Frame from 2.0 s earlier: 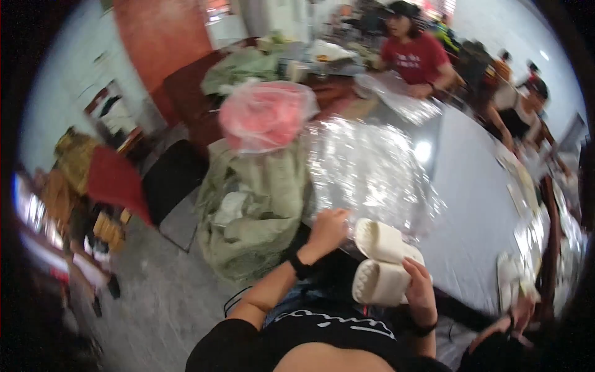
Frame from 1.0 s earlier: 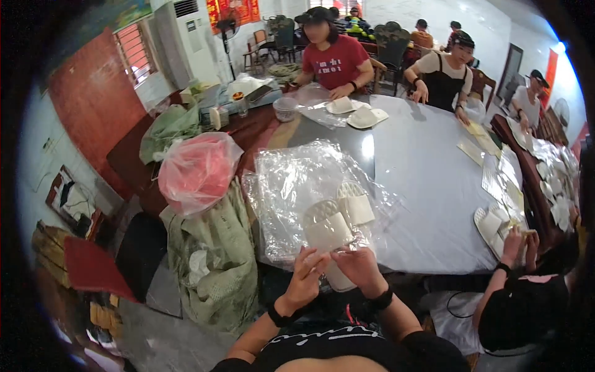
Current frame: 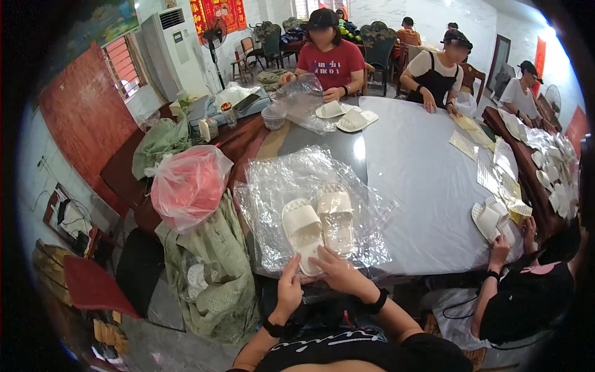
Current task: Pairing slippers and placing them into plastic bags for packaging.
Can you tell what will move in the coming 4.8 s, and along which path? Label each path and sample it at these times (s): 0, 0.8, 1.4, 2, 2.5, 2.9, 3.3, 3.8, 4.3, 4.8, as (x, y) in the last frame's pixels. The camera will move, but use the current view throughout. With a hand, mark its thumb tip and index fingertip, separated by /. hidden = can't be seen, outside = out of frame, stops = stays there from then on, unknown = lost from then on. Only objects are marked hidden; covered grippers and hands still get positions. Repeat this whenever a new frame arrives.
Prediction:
pair of white slippers: (319, 226) (321, 222) (320, 222) (320, 222) (321, 234) (323, 222) (221, 245) (208, 265) (204, 287) (199, 290)
clear plastic bag: (321, 219) (327, 227) (326, 229) (322, 232) (316, 246) (321, 241) (235, 261) (211, 271) (205, 290) (198, 301)
left hand: (298, 275)/(297, 255) (299, 283)/(308, 271) (301, 289)/(311, 276) (293, 279)/(299, 267) (299, 302)/(300, 278) (246, 300)/(216, 272) (255, 315)/(241, 295) (247, 332)/(240, 331) (225, 323)/(223, 316) (215, 314)/(208, 299)
right hand: (320, 277)/(312, 257) (344, 255)/(338, 242) (318, 259)/(316, 251) (314, 303)/(316, 263) (331, 268)/(320, 251) (342, 256)/(348, 237) (267, 256)/(266, 241) (229, 255)/(234, 239) (234, 297)/(224, 285) (226, 305)/(238, 302)

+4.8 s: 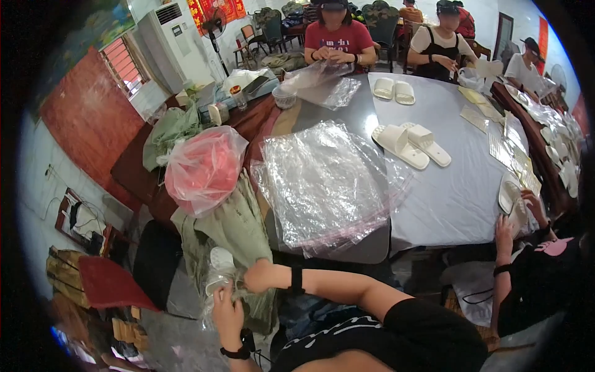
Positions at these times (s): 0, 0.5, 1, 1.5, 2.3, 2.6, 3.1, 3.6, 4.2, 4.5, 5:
pair of white slippers: (411, 145) (411, 145) (411, 145) (411, 145) (410, 142) (411, 145) (417, 145) (420, 147) (410, 168) (412, 181) (417, 173)
large green woven sack: (228, 251) (230, 253) (224, 253) (228, 250) (220, 253) (228, 257) (233, 261) (239, 264) (229, 258) stops
left hand: (236, 298)/(229, 283) (272, 308)/(266, 304) (235, 295)/(219, 293) (198, 280)/(195, 279) (224, 292)/(212, 297) (252, 312)/(238, 305) (229, 317)/(221, 310) (246, 323)/(239, 313) (307, 259)/(304, 243) (328, 233)/(325, 220) (330, 237)/(327, 222)
right hand: (247, 289)/(258, 284) (259, 295)/(263, 285) (285, 276)/(286, 270) (337, 252)/(339, 246) (402, 163)/(411, 147) (409, 164)/(417, 147) (424, 176)/(429, 154) (429, 178)/(433, 154) (409, 215)/(410, 189) (425, 226)/(426, 203) (412, 167)/(424, 156)

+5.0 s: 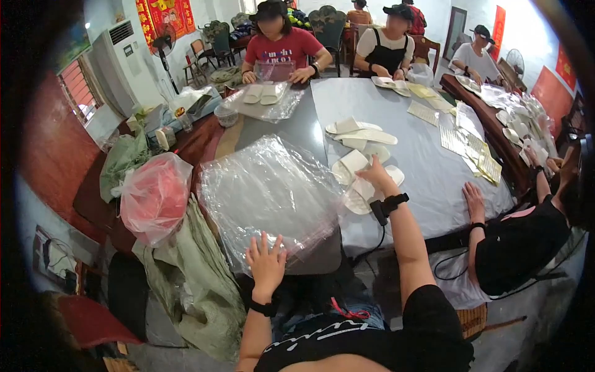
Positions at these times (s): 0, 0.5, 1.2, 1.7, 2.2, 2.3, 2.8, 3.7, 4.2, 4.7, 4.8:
pair of white slippers: (364, 177) (374, 201) (351, 235) (329, 257) (319, 269) (321, 262) (308, 229) (287, 222) (285, 221) stops
clear plastic bag: (270, 200) (270, 200) (270, 200) (271, 198) (271, 201) (269, 201) (287, 218) (283, 213) (285, 223) (287, 229) (283, 230)
left hand: (283, 252)/(278, 238) (284, 252)/(276, 237) (284, 250)/(275, 234) (272, 259)/(274, 241) (278, 242)/(274, 229) (278, 245)/(274, 227) (315, 280)/(319, 259) (281, 276)/(270, 257) (278, 274)/(278, 258) (276, 279)/(278, 266) (275, 278)/(277, 265)
right hand: (358, 171)/(370, 158) (381, 193)/(375, 195) (377, 222)/(359, 220) (350, 244)/(332, 246) (340, 252)/(323, 256) (344, 248)/(324, 251) (329, 249)/(316, 235) (297, 261)/(285, 246) (291, 258)/(282, 250) (306, 263)/(307, 252) (302, 275)/(300, 261)

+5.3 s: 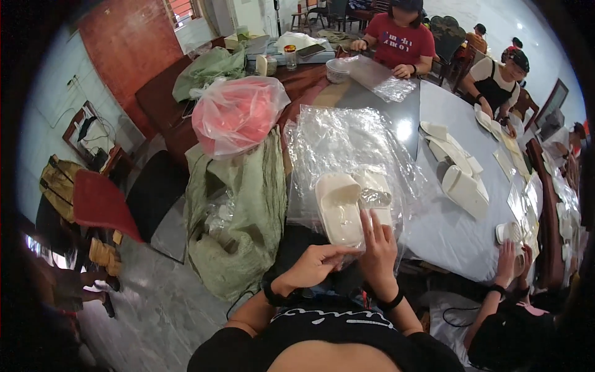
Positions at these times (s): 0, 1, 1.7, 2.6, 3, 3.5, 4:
pair of white slippers: (353, 205) (209, 201) (213, 217) (223, 221) (228, 220) hidden hidden
clear plastic bag: (353, 206) (213, 207) (215, 220) (223, 224) (228, 222) hidden hidden
left hand: (341, 258)/(355, 250) (291, 261)/(285, 246) (199, 237)/(198, 229) (229, 229)/(232, 230) (199, 241)/(192, 239) (156, 232)/(161, 232) (157, 253)/(154, 256)
right hand: (364, 244)/(363, 214) (240, 222)/(235, 202) (264, 264)/(276, 251) (266, 279)/(269, 275) (276, 277)/(278, 274) (270, 273)/(268, 269) (266, 281)/(263, 269)

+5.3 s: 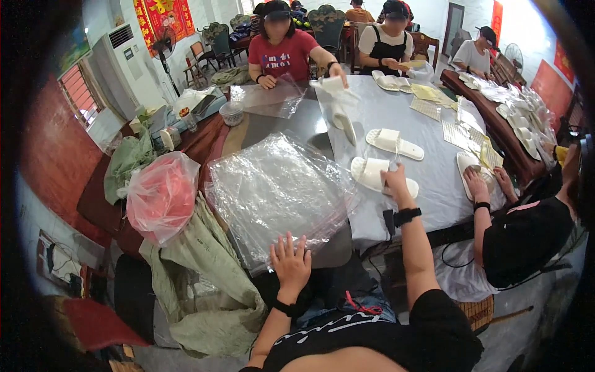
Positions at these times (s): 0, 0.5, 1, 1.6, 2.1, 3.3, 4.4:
pair of white slippers: (389, 162) (386, 191) (369, 189) (385, 207) (380, 206) (335, 265) (306, 222)
clear plastic bag: (279, 197) (279, 197) (279, 197) (279, 197) (279, 197) (277, 198) (297, 209)
right hand: (381, 172)/(398, 163) (394, 203)/(400, 186) (370, 182)/(366, 181) (379, 201)/(376, 198) (392, 199)/(383, 200) (339, 256)/(332, 259) (313, 223)/(301, 216)

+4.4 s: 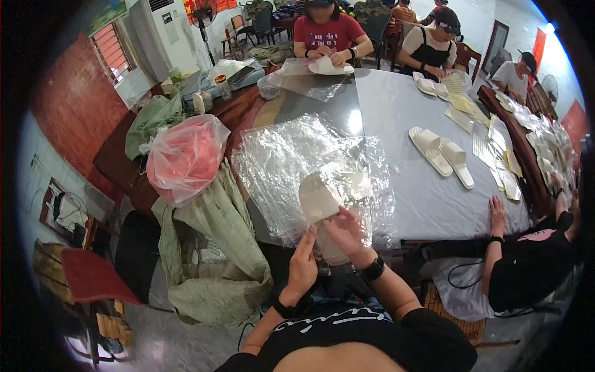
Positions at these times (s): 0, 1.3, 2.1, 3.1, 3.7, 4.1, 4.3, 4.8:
pair of white slippers: (335, 205) (324, 196) (324, 196) (238, 236) (216, 264) stops
clear plastic bag: (325, 191) (327, 204) (324, 202) (251, 244) (217, 264) stops
large green woven sack: (212, 251) (212, 251) (212, 251) (207, 283) (206, 255) (218, 242) stops
left hand: (310, 253)/(314, 229) (308, 257)/(310, 242) (303, 252)/(308, 248) (275, 280)/(253, 262) (263, 283)/(260, 278) (272, 250)/(252, 233) (310, 243)/(303, 224) unknown
right hand: (339, 208)/(328, 199) (342, 244)/(352, 249) (312, 277)/(318, 237) (299, 263)/(303, 234) (237, 255)/(243, 218) (291, 219)/(299, 189) (351, 176)/(363, 156) (415, 140)/(415, 139)

